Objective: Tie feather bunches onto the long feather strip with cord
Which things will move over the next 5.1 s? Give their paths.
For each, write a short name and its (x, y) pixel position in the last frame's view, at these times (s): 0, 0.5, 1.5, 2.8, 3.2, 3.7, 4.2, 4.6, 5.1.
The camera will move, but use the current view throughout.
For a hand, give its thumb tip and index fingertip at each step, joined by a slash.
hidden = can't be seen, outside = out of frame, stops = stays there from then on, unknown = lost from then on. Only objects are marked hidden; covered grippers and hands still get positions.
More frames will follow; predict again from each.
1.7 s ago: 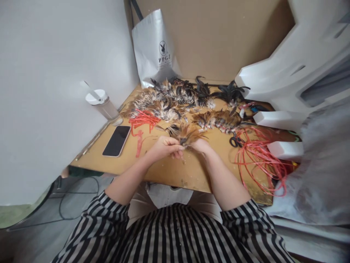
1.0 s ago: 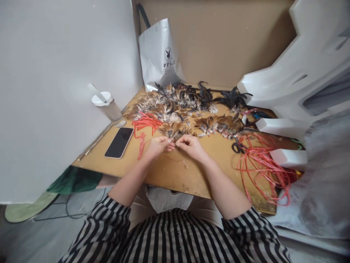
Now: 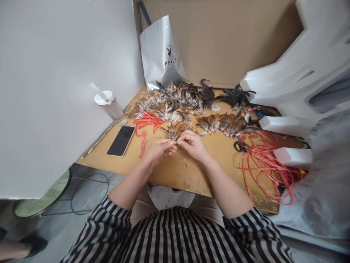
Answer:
small brown feather bunch: (176, 134) (177, 144) (174, 143) (168, 142) (167, 142) (170, 143) (171, 142) (170, 142) (169, 143)
left hand: (175, 143)/(176, 144) (179, 161)/(175, 164) (172, 154)/(173, 155) (166, 147)/(169, 148) (165, 149)/(168, 150) (149, 142)/(152, 142) (165, 157)/(168, 154) (166, 153)/(167, 148) (166, 152)/(168, 151)
right hand: (179, 142)/(177, 144) (176, 154)/(176, 156) (174, 148)/(176, 147) (170, 148)/(172, 149) (168, 151)/(171, 151) (171, 148)/(174, 149) (172, 146)/(175, 146) (171, 146)/(174, 147) (170, 147)/(174, 148)

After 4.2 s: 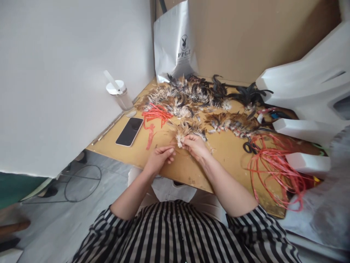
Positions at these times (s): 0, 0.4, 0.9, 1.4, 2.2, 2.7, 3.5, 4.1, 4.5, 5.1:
small brown feather bunch: (180, 136) (178, 136) (177, 137) (175, 139) (172, 142) (171, 142) (171, 142) (172, 144) stops
left hand: (173, 151)/(175, 148) (174, 147)/(175, 142) (175, 146)/(176, 145) (176, 145)/(176, 147) (177, 151)/(177, 149) (175, 150)/(174, 150) (173, 148)/(172, 148) (174, 153)/(174, 152) (174, 154)/(174, 154) (175, 154)/(175, 155)
right hand: (181, 140)/(184, 141) (179, 141)/(183, 141) (178, 141)/(183, 142) (176, 146)/(178, 147) (175, 146)/(175, 147) (177, 149)/(173, 145) (177, 150)/(175, 150) (180, 150)/(172, 146) (178, 149)/(176, 149) (179, 152)/(175, 149)

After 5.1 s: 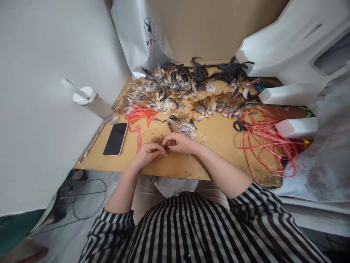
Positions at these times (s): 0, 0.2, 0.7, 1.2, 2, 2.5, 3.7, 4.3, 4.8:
right hand: (169, 148)/(164, 146) (167, 145)/(165, 146) (170, 140)/(166, 138) (168, 150)/(165, 150) (176, 151)/(173, 152) (169, 152)/(168, 151) (170, 152)/(169, 153) (170, 148)/(167, 150) (168, 148)/(167, 150)

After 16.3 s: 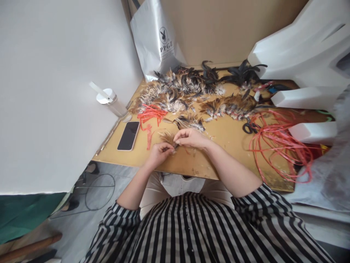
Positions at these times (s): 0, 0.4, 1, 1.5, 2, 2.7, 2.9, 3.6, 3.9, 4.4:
left hand: (174, 150)/(174, 150) (174, 151)/(175, 151) (174, 148)/(171, 147) (174, 150)/(172, 147) (172, 149)/(173, 150) (169, 148)/(172, 147) (168, 148)/(171, 148) (164, 151)/(167, 151) (164, 151)/(166, 152) (170, 155)/(169, 146)
right hand: (177, 143)/(175, 142) (177, 148)/(174, 147) (176, 150)/(175, 151) (176, 144)/(172, 146) (175, 147)/(172, 149) (172, 147)/(170, 146) (172, 147)/(170, 147) (176, 145)/(174, 146) stops

